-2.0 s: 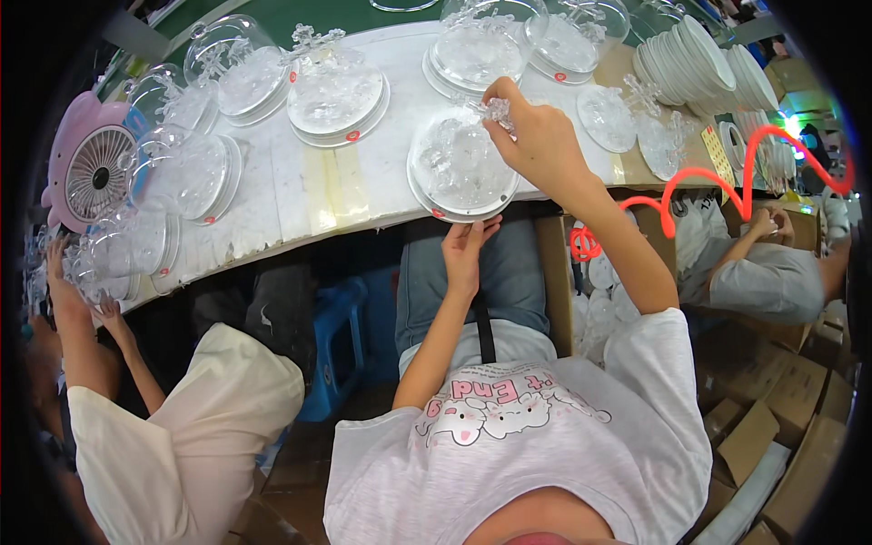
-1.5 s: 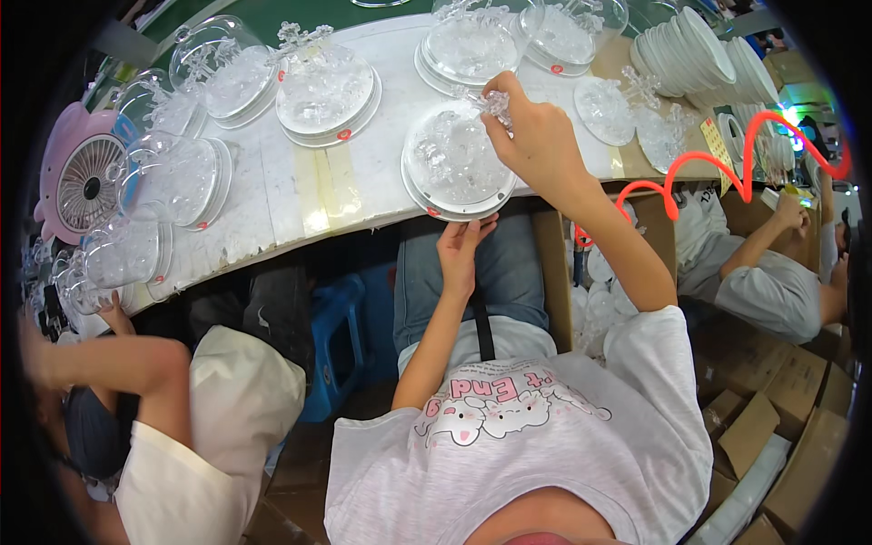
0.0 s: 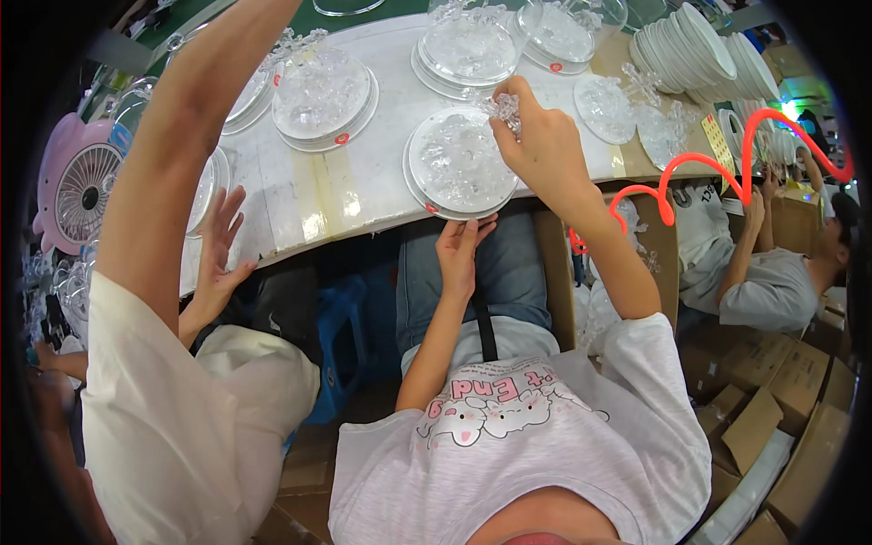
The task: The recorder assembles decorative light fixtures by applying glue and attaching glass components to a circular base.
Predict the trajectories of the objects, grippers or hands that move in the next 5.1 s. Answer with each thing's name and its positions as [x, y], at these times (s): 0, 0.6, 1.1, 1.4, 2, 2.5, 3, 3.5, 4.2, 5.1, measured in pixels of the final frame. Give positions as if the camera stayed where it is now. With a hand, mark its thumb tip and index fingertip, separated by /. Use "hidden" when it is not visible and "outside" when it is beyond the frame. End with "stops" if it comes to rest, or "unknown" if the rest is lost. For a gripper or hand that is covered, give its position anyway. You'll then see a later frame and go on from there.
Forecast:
clear ornament on white disc: [462, 158] [448, 162] [393, 164] [379, 127] [377, 116] stops
white ring base: hidden [442, 172] [391, 176] [381, 139] [380, 128] stops
white ring base: hidden hidden hidden hidden [705, 43] [698, 327] [482, 157] [515, 156] [511, 162] [517, 148]
clear ornament on white disc: [604, 108] [604, 108] [604, 108] [604, 108] [604, 108] [604, 108] [604, 108] [604, 108] [604, 105] [528, 137]
right hand: [502, 122]/[509, 99] [479, 120]/[482, 94] [396, 109]/[388, 81] [382, 70]/[387, 42] [688, 41]/[692, 37] [740, 335]/[741, 347] [536, 117]/[515, 113] [561, 141]/[558, 95] [641, 90]/[649, 74] [576, 101]/[583, 80]

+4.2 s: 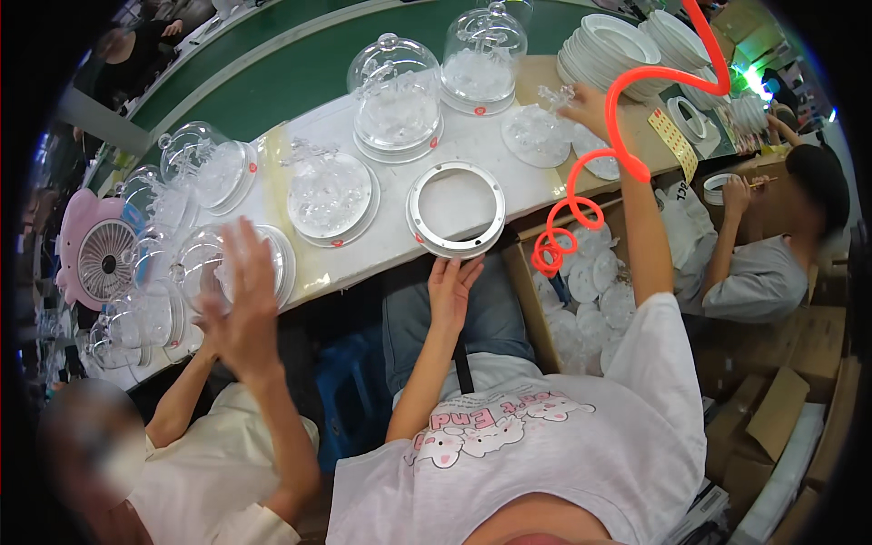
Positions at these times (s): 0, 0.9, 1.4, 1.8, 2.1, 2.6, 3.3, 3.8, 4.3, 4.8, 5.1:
white ring base: [456, 210] [455, 196] [454, 197] [453, 198] [452, 199] [452, 198] [453, 198] [454, 197] [399, 222] [358, 214] [358, 214]
clear ornament on white disc: [535, 134] [455, 185] [451, 188] [451, 189] [451, 190] [448, 188] [448, 189] [454, 187] [397, 211] [353, 206] [353, 206]
left hand: [456, 256]/[457, 246] [466, 240]/[472, 232] unknown
right hand: [565, 108]/[572, 89] [487, 141]/[491, 119] [479, 147]/[485, 126] [480, 150]/[486, 130] [476, 151]/[485, 129] [481, 145]/[488, 126] [487, 152]/[490, 127] [480, 149]/[493, 132] [434, 245]/[422, 177] [553, 102]/[564, 89] [629, 68]/[632, 53]

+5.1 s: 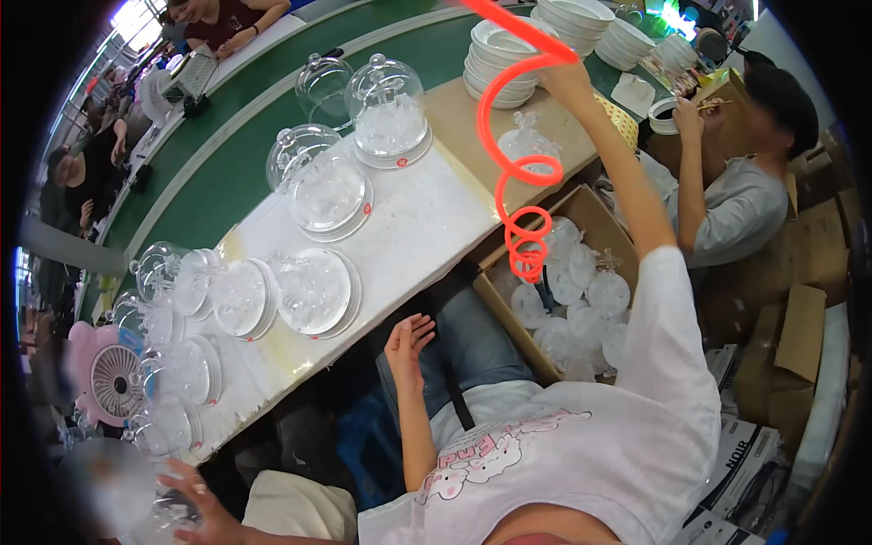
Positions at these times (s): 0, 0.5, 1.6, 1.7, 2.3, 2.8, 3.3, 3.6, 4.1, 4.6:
white ring base: [512, 41] [436, 99] [418, 246] [417, 248] [410, 247] [408, 248] [411, 247] [410, 246] [400, 252] [400, 237]
clear ornament on white disc: [529, 154] [529, 154] [533, 154] [533, 156] [411, 225] [401, 242] [404, 242] [405, 241] [399, 241] [396, 229]
left hand: [406, 324]/[419, 316] [416, 314]/[427, 305] [443, 286]/[442, 275] [443, 286]/[442, 275] [428, 288]/[433, 279] [428, 288]/[434, 279] [428, 288]/[435, 280] [426, 287]/[434, 280] [450, 313]/[454, 299] [522, 296]/[489, 248]
right hand: [536, 61]/[534, 45] [520, 94]/[500, 89] [551, 108]/[537, 95] [549, 118]/[535, 110] [440, 173]/[434, 153] [407, 195]/[402, 182] [406, 196]/[404, 178] [407, 197]/[409, 179] [442, 246]/[429, 206] [546, 297]/[531, 305]

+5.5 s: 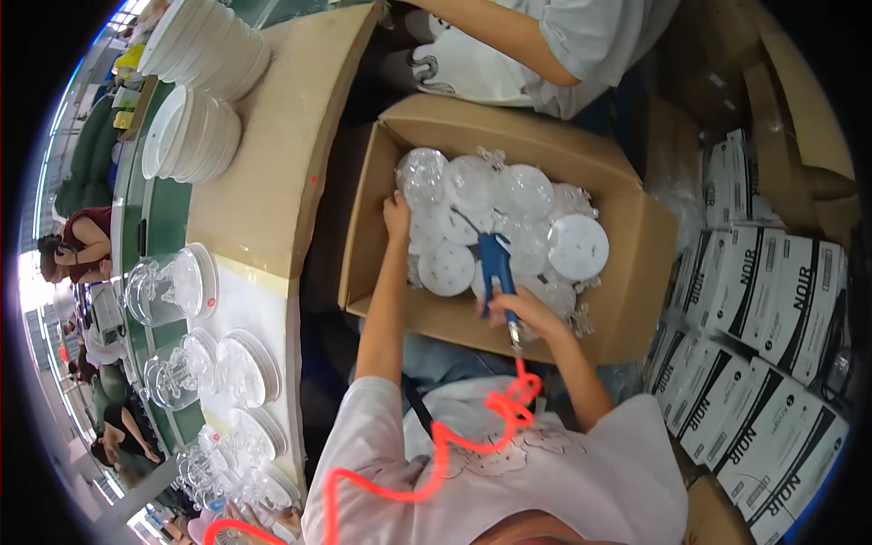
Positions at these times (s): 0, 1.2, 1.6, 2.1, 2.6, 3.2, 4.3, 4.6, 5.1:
blue air gun with orange coiled hose: [495, 270] [487, 302] [496, 318] [488, 317] [476, 314] [559, 320] [611, 334] [598, 335] [477, 322]
clear ornament on white disc: [422, 177] [410, 228] [414, 231] [416, 231] [420, 231] [275, 251] [248, 251] stops
clear ornament on white disc: hidden hidden hidden hidden hidden [528, 314] [531, 306] [507, 289] [433, 242]
left hand: [391, 192]/[392, 201] [386, 228]/[404, 215] [390, 229]/[406, 219] [393, 228]/[409, 219] [396, 229]/[410, 220] [241, 278]/[250, 255] [531, 327]/[544, 323] [502, 300]/[513, 278] [411, 236]/[423, 228]
right hand: [490, 306]/[479, 304] [501, 340]/[499, 321] [511, 350]/[508, 332] [505, 337]/[503, 324] [489, 334]/[491, 324] [561, 358]/[560, 344] [603, 367]/[600, 353] [589, 377]/[585, 357] [491, 353]/[494, 331]

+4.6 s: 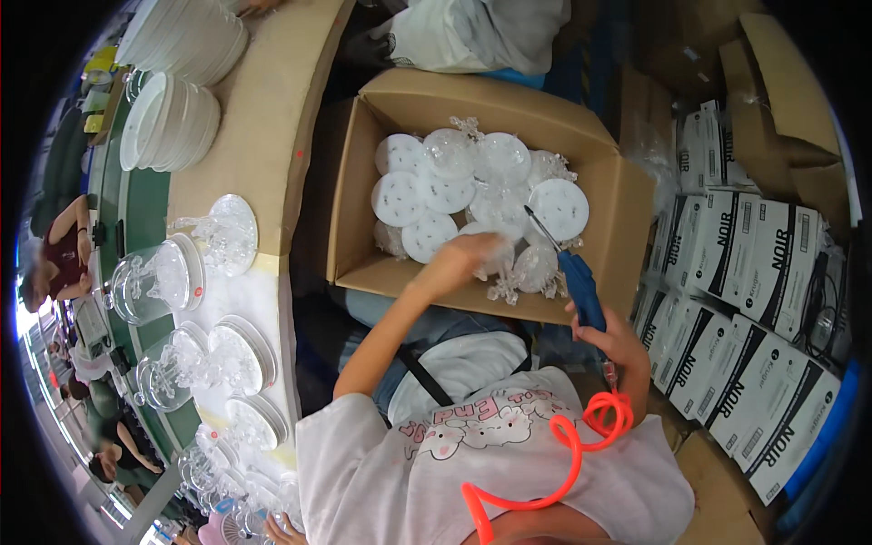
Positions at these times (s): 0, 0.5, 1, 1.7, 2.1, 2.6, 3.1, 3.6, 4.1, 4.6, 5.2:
blue air gun with orange coiled hose: [582, 289] [462, 285] [482, 286] [474, 274] [493, 269] [542, 294] [535, 288] [503, 299] [502, 296] [507, 293] [523, 285]
clear ornament on white disc: [488, 252] [409, 214] [399, 209] [400, 214] [398, 217] [328, 159] [255, 138] stops
left hand: [484, 263]/[494, 241] [388, 209]/[398, 201] [380, 212]/[389, 206] [382, 216]/[388, 210] [372, 216]/[384, 210] [286, 172]/[299, 158] [218, 161]/[217, 174] [424, 206]/[436, 219] [413, 209]/[402, 212] [422, 215]/[398, 171] [415, 207]/[387, 175]
right hand: [577, 329]/[571, 311] [479, 315]/[479, 294] [496, 316]/[493, 306] [483, 310]/[482, 304] [503, 297]/[499, 290] [542, 329]/[538, 319] [534, 323]/[530, 310] [517, 332]/[505, 319] [519, 327]/[508, 312] [518, 324]/[515, 313] [526, 322]/[517, 306]

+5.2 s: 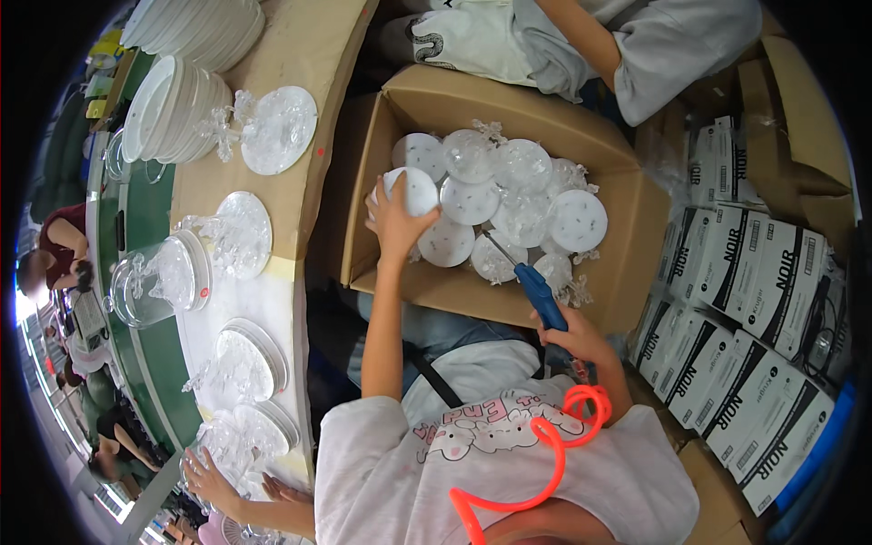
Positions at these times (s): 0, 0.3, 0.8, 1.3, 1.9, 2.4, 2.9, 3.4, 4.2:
blue air gun with orange coiled hose: [541, 297] [502, 306] [514, 308] [522, 317] [520, 311] [522, 312] [554, 308] [519, 292] [517, 290]
clear ornament on white disc: [406, 195] [424, 215] [418, 222] [423, 222] [413, 222] [412, 217] [380, 276] [262, 341] [252, 318]
left hand: [431, 212]/[402, 178] [394, 204]/[419, 192] [393, 209]/[418, 197] [392, 212]/[419, 198] [384, 215]/[409, 199] [381, 213]/[405, 195] [336, 303]/[350, 260] [238, 380]/[235, 318] [223, 374]/[225, 350]
right hand: [542, 335]/[534, 318] [523, 339]/[514, 321] [528, 333]/[522, 319] [537, 345]/[531, 334] [536, 342]/[529, 331] [540, 337]/[533, 325] [560, 337]/[554, 329] [531, 326]/[521, 314] [531, 325]/[521, 311]

